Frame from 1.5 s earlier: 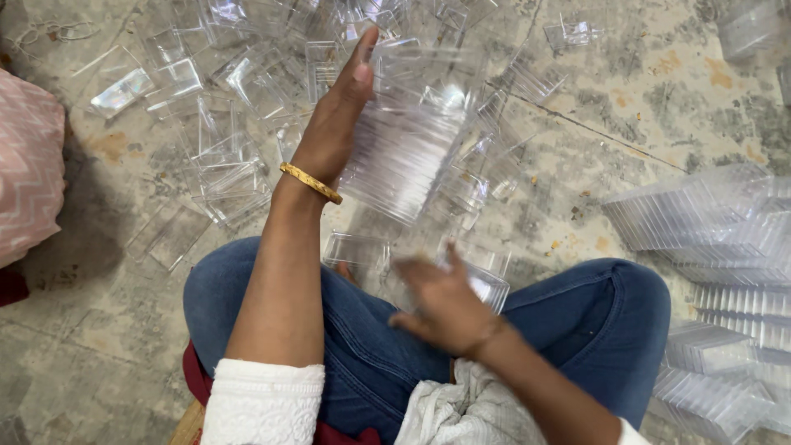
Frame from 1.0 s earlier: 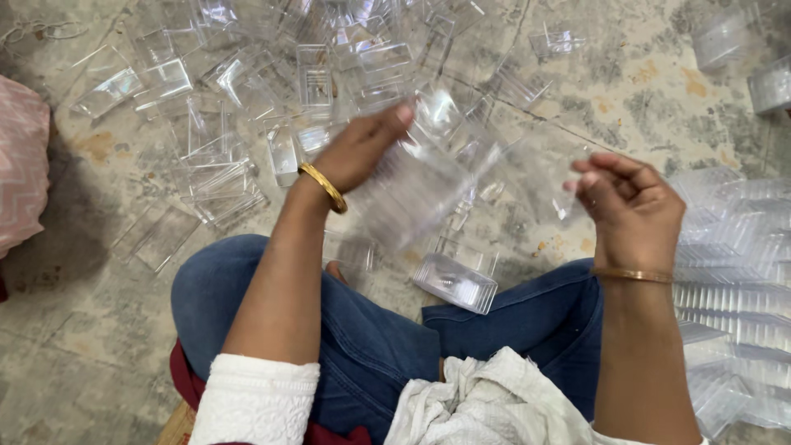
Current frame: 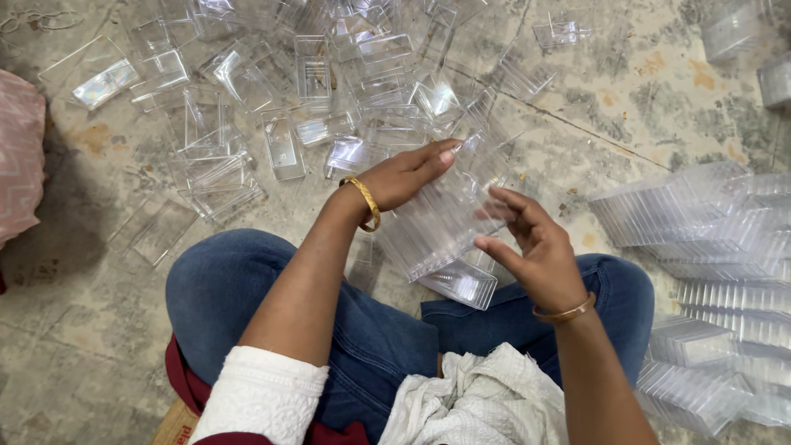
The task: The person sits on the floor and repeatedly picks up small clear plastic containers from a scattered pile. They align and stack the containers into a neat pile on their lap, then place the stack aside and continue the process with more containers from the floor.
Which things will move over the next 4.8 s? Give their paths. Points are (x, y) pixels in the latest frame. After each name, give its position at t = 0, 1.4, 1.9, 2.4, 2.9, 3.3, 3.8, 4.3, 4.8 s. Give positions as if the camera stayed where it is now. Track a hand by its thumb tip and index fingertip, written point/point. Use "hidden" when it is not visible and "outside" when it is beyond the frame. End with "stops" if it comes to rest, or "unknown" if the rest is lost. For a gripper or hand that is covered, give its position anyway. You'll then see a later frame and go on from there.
stack of clear plastic containers: (439, 220) (460, 207) (435, 201) (437, 235) (469, 200) (604, 221) (665, 207) (653, 212) (653, 212)
left hand: (454, 164)/(456, 139) (456, 181)/(451, 137) (434, 132)/(437, 111) (459, 184)/(468, 152) (447, 142)/(441, 105) (418, 137)/(420, 119) (396, 102)/(397, 84) (408, 98)/(398, 83) (438, 50)/(413, 34)
right hand: (481, 243)/(492, 190) (507, 226)/(521, 178) (484, 232)/(482, 222) (492, 214)/(479, 207) (463, 215)/(528, 139) (603, 208)/(562, 195) (606, 183)/(607, 178) (508, 144)/(513, 126) (458, 172)/(462, 144)

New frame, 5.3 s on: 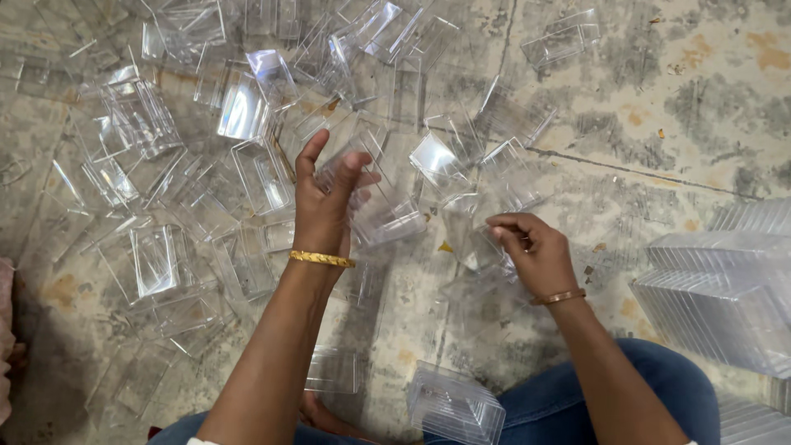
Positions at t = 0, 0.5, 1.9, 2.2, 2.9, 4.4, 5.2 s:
stack of clear plastic containers: (368, 185) (353, 239) (409, 228) (410, 229) (422, 226) (458, 245) (436, 215)
single clear plastic container: (476, 235) (515, 226) hidden hidden hidden hidden hidden
left hand: (353, 157)/(328, 134) (331, 217)/(307, 173) (383, 193)/(379, 179) (386, 195)/(384, 183) (409, 203)/(396, 191) (401, 198)/(415, 204) (362, 188)/(378, 189)
right hand: (496, 231)/(492, 222) (532, 235)/(523, 225) (468, 231)/(484, 199) (501, 213)/(511, 187) (551, 199)/(541, 182) (507, 238)/(501, 225) (508, 229)/(511, 204)

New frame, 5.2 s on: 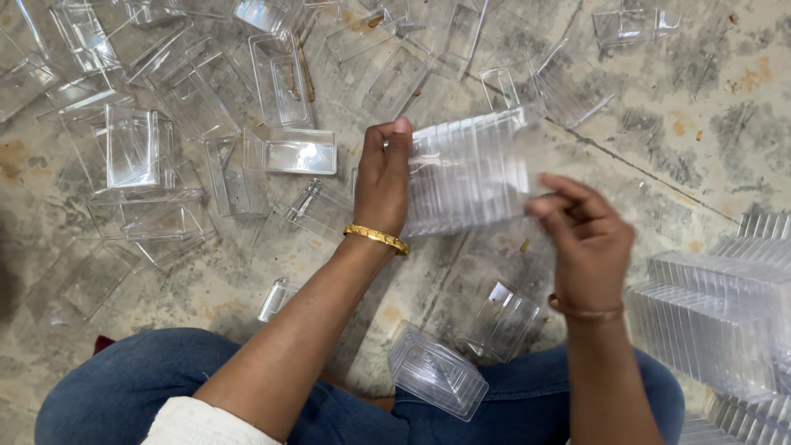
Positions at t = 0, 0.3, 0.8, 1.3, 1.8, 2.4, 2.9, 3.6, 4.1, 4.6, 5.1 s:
stack of clear plastic containers: (467, 173) (474, 167) (451, 204) (464, 368) (452, 374) (481, 368) outside (443, 443) outside (361, 414) (384, 433)
single clear plastic container: (504, 321) (504, 321) (592, 304) outside hidden hidden hidden hidden hidden hidden hidden
left hand: (397, 121)/(408, 129) (384, 118)/(412, 130) (326, 151)/(370, 144) (376, 284)/(395, 273) (315, 332)/(410, 257) (389, 380)/(400, 262) (426, 403)/(450, 357) (436, 397)/(453, 316) (445, 416)/(459, 341) (414, 381)/(404, 325) (433, 397)/(434, 352)
right hand: (539, 205)/(548, 181) (593, 233)/(604, 186) (610, 308)/(610, 300) (590, 429)/(565, 368) (507, 409)/(540, 395) outside/(584, 399) outside outside outside/(598, 427) outside/(644, 444) outside

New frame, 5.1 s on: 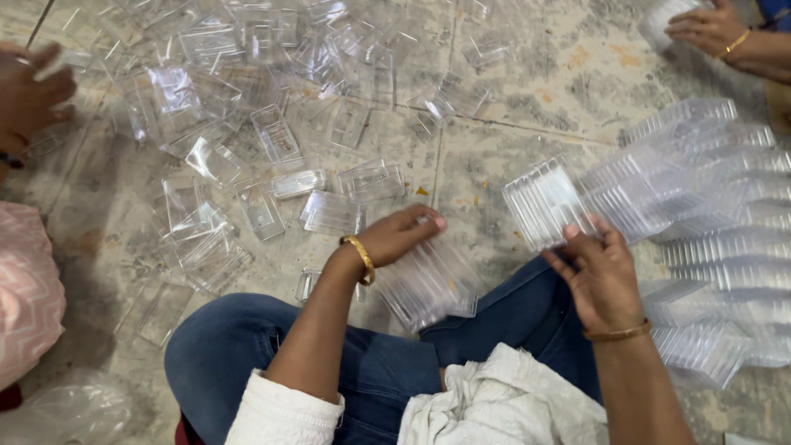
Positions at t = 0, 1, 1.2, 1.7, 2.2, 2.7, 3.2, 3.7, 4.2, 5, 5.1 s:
stack of clear plastic containers: (423, 282) (452, 254) (458, 255) (461, 278) (430, 308) (417, 308) (299, 209) (268, 166) (278, 137) (393, 146) (397, 147)
left hand: (442, 225)/(439, 223) (427, 187)/(431, 182) (440, 194)/(441, 171) (470, 244)/(482, 187) (470, 252)/(483, 236) (463, 267)/(446, 247) (247, 124)/(271, 128) (153, 113)/(209, 117) (164, 106)/(217, 109) (306, 121)/(317, 119) (311, 119)/(322, 118)
right hand: (570, 235)/(581, 220) (483, 291)/(503, 227) (490, 287)/(526, 215) (526, 318)/(516, 251) (522, 331)/(530, 315) (483, 292)/(473, 264) (487, 307)/(484, 262) (418, 231)/(420, 199) (402, 160)/(411, 126) (427, 209)/(449, 178) (434, 206)/(457, 175)

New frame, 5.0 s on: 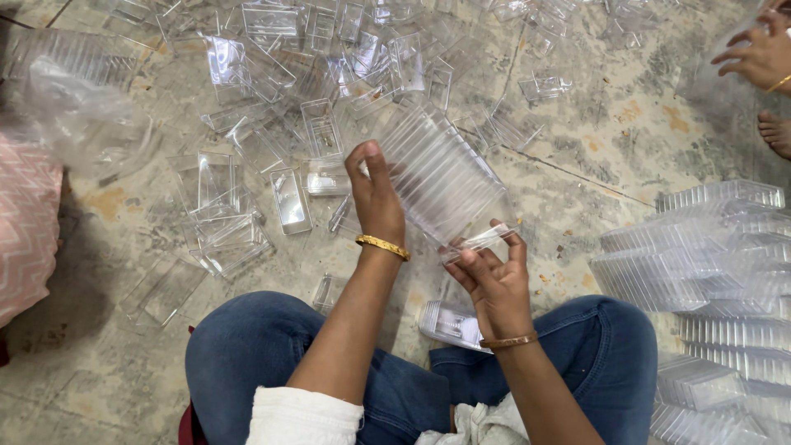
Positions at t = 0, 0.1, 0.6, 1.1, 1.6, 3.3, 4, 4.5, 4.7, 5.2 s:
stack of clear plastic containers: (439, 177) (443, 179) (505, 224) (548, 237) (627, 270) (628, 263) (628, 263) hidden hidden hidden
left hand: (367, 144)/(372, 138) (374, 144)/(378, 138) (458, 220)/(448, 217) (483, 305)/(453, 271) (433, 317)/(432, 317) (428, 272)/(419, 236) (388, 216)/(375, 207) (373, 202)/(362, 195) (323, 152)/(306, 143) (239, 90)/(235, 82)
right hand: (468, 256)/(493, 225) (477, 254)/(502, 223) (533, 256)/(554, 229) (554, 255)/(565, 227) (644, 271)/(686, 239) outside (472, 376)/(490, 309) (430, 270)/(446, 215) (436, 233)/(448, 184) (381, 156)/(378, 128)

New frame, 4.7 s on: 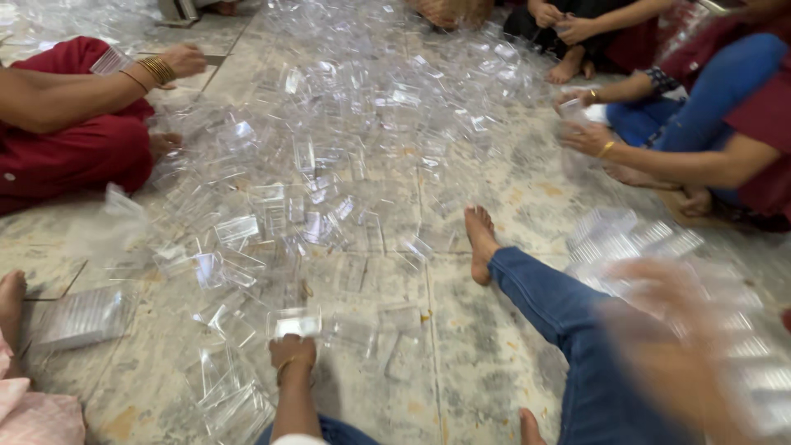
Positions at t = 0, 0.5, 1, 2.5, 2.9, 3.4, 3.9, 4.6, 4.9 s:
heap of loose clear plastic containers: (371, 124) (371, 124) (371, 124) (396, 109) (402, 155) hidden hidden (395, 226) (395, 226)
left hand: (315, 322)/(298, 319) (235, 298)/(230, 293) (262, 145)/(266, 140) (390, 72)/(388, 57) (382, 123)/(395, 114) (364, 188)/(368, 182) (379, 149)/(368, 139) (384, 239)/(383, 236) (388, 248)/(390, 245)
right hand: (426, 358)/(420, 314) (362, 310)/(353, 288) (362, 196)/(356, 190) (403, 88)/(403, 85) (407, 128)/(402, 125) (402, 165)/(385, 158) (426, 157)/(434, 142) (441, 183)/(437, 173) (420, 190)/(413, 194)

